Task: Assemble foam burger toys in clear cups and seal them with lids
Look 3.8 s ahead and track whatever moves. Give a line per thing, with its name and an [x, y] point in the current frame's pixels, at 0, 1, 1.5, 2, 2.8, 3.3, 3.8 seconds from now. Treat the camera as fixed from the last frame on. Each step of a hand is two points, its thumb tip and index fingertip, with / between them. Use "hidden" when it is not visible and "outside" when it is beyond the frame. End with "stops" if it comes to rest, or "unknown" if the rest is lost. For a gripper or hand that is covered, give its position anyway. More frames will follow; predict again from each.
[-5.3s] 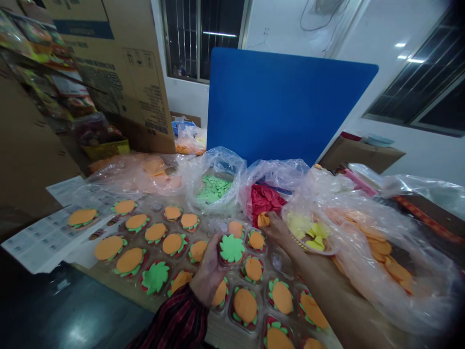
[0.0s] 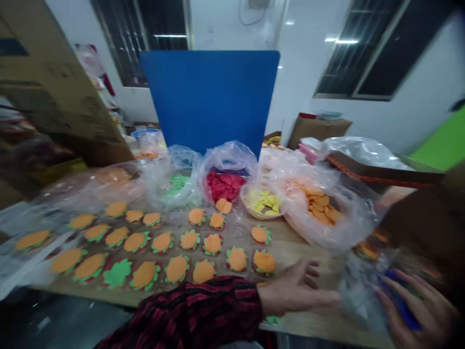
clear plastic burger cup: hidden [250, 247] [249, 246] [258, 250] [248, 246] [241, 241] [227, 236]
orange foam bottom bun: hidden hidden hidden [317, 199] [246, 242] [241, 240] [227, 236]
left hand: [341, 299]/[321, 263] [249, 222]/[257, 232] [249, 223]/[256, 231] [255, 228]/[262, 233] [243, 225]/[251, 233] [237, 219]/[244, 228] [225, 215]/[231, 222]
right hand: [373, 288]/[378, 271] [313, 186]/[312, 186] [311, 190]/[311, 191] [319, 206]/[320, 208] [256, 246]/[254, 253] unknown

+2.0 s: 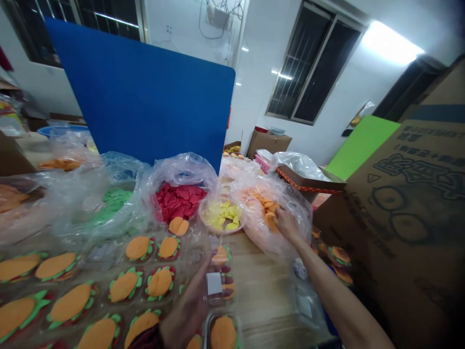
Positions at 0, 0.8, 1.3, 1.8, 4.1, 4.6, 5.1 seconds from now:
clear plastic burger cup: [215, 284] [203, 281] [194, 279] [176, 277] [119, 284] [130, 272] [120, 284]
orange foam bottom bun: [271, 210] [199, 280] [194, 277] [176, 276] hidden hidden hidden
yellow foam cheese slice: hidden hidden hidden [230, 214] [118, 281] [130, 270] hidden
red foam tomato slice: hidden hidden hidden hidden hidden [144, 239] [104, 287]
left hand: [212, 257]/[220, 259] [198, 254]/[207, 263] [190, 250]/[199, 259] [174, 248]/[182, 255] [116, 256]/[129, 263] [114, 252]/[130, 251] [108, 259]/[116, 257]
right hand: [273, 217]/[274, 219] [212, 283]/[208, 294] unknown

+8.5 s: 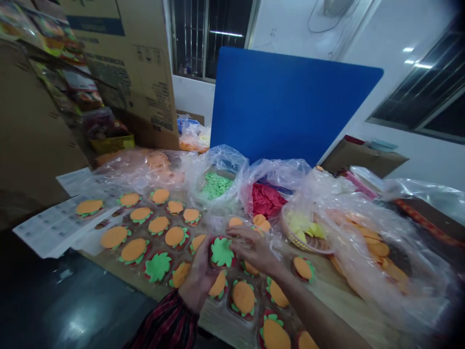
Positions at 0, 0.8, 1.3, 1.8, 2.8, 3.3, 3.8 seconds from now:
clear plastic burger cup: [222, 255] [232, 258] [227, 258] stops
red foam tomato slice: [214, 262] [242, 265] [238, 264] stops
green foam lettuce piece: [222, 252] [232, 255] [227, 255] stops
left hand: [216, 234]/[221, 236] [224, 237]/[232, 240] [221, 237]/[228, 240] [220, 236]/[226, 239] [222, 235]/[227, 241] [222, 235]/[227, 241] [220, 240]/[223, 245]
right hand: [232, 243]/[227, 233] [264, 221]/[262, 218] [266, 227]/[258, 221] [264, 222]/[260, 223] [270, 225]/[261, 223] [264, 222]/[264, 221] [267, 220]/[262, 220]

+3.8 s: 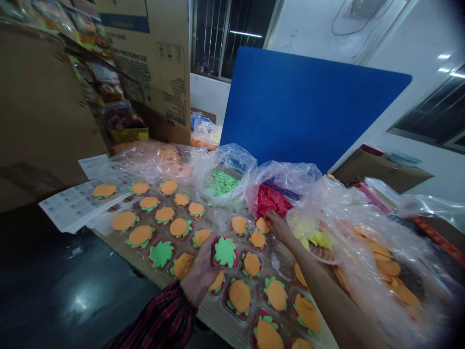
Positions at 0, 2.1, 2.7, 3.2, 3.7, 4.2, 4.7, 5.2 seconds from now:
clear plastic burger cup: [225, 254] [231, 255] [305, 313] outside outside outside stops
red foam tomato slice: [235, 261] hidden [332, 336] hidden hidden hidden hidden outside
green foam lettuce piece: [225, 251] [225, 261] hidden hidden hidden hidden hidden hidden
orange foam top bun: [263, 225] [232, 253] [307, 310] outside outside outside stops
clear plastic burger cup: hidden hidden hidden hidden hidden hidden outside [327, 317]
left hand: [222, 235]/[224, 241] [236, 239]/[242, 239] [313, 296]/[315, 296] outside unknown
right hand: [270, 222]/[265, 221] [250, 253]/[241, 243] [390, 334]/[378, 320] outside outside outside outside/[416, 342] unknown

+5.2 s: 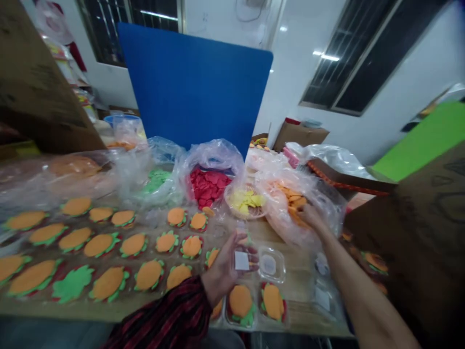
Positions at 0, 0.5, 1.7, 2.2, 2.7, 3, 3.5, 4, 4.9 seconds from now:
clear plastic burger cup: [243, 261] [226, 254] hidden [164, 237] [168, 227] [165, 233] [144, 236] [102, 247] [86, 236]
orange foam bottom bun: hidden [224, 251] hidden [161, 245] [167, 235] [164, 241] hidden hidden hidden
yellow foam cheese slice: hidden hidden [191, 243] [165, 232] [168, 224] [165, 229] hidden hidden hidden
red foam tomato slice: hidden hidden hidden hidden [209, 185] [187, 201] [140, 232] [105, 244] [87, 234]
left hand: [235, 233]/[245, 240] [218, 226]/[236, 235] unknown

